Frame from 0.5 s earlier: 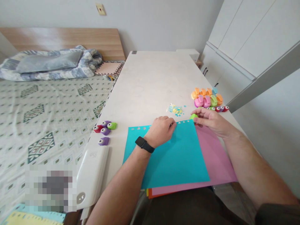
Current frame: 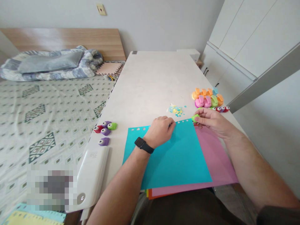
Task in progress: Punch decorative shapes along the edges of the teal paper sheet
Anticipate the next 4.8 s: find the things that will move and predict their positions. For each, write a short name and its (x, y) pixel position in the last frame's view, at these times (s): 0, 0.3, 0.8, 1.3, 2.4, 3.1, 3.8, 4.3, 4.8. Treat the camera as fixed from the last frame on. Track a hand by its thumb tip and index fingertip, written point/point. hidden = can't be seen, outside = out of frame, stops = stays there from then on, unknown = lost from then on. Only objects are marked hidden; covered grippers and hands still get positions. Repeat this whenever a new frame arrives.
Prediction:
small green craft punch: (195, 117) (195, 118) (195, 117) (193, 118) (210, 108) (211, 115) (209, 116) stops
small green craft punch: (112, 126) (112, 126) (112, 126) (112, 126) (112, 126) (112, 126) (112, 126) (111, 127) (116, 117)
right hand: (195, 119)/(195, 116) (194, 119)/(195, 116) (194, 118)/(195, 116) (193, 119)/(194, 117) (206, 113)/(208, 105) (210, 117)/(212, 115) (179, 111)/(179, 107) (110, 130)/(109, 126) (115, 117)/(116, 115)

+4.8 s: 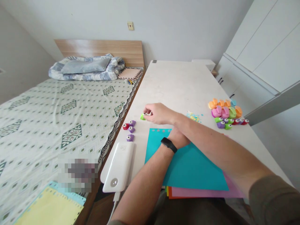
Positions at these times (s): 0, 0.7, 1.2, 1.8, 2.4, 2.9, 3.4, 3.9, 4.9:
small green craft punch: (143, 117) (213, 120) (211, 125) (212, 125) (212, 125) (211, 125) stops
right hand: (144, 117)/(145, 115) (214, 125)/(211, 117) (213, 128)/(208, 122) (215, 127)/(210, 123) (213, 128)/(210, 123) (212, 129)/(209, 123) (212, 129)/(209, 123) (211, 128)/(208, 123) (210, 125)/(205, 123)

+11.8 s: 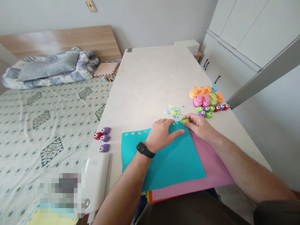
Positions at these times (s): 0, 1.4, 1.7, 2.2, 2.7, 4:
small green craft punch: (186, 121) (185, 121) (186, 119) (188, 115) (188, 115) (185, 118)
left hand: (184, 132)/(177, 122) (191, 128)/(188, 124) (185, 126)/(181, 123) (176, 125)/(177, 127) (175, 128)/(177, 127) (182, 132)/(181, 118)
right hand: (182, 123)/(182, 121) (184, 126)/(180, 121) (184, 121)/(182, 117) (189, 113)/(187, 115) (189, 111)/(186, 114) (186, 115)/(183, 120)

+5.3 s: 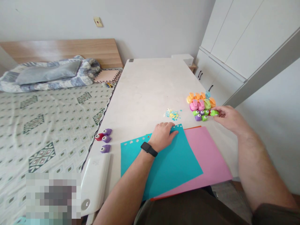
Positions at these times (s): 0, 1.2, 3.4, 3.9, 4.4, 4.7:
small green craft punch: (214, 113) (209, 117) stops
small purple craft punch: (105, 148) (105, 148) (108, 148) (147, 120) (185, 118) (181, 125)
right hand: (213, 117)/(211, 110) (206, 120)/(208, 114) (108, 147)/(107, 148) (151, 123)/(148, 118) (186, 120)/(185, 115) (183, 126)/(180, 121)

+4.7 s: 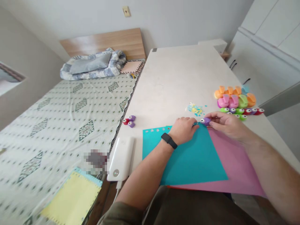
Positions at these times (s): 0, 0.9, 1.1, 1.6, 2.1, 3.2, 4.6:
small purple craft punch: (206, 121) (203, 124) (201, 125) (203, 125) (214, 116) (211, 120) (209, 124)
left hand: (199, 127)/(196, 125) (206, 130)/(199, 122) (207, 131)/(199, 124) (204, 131)/(199, 123) (197, 123)/(196, 124) (196, 120)/(196, 123) (197, 121)/(197, 124)
right hand: (208, 123)/(205, 117) (206, 126)/(202, 119) (205, 127)/(201, 120) (201, 130)/(202, 124) (214, 116)/(211, 115) (211, 120)/(207, 120) (207, 125)/(203, 123)

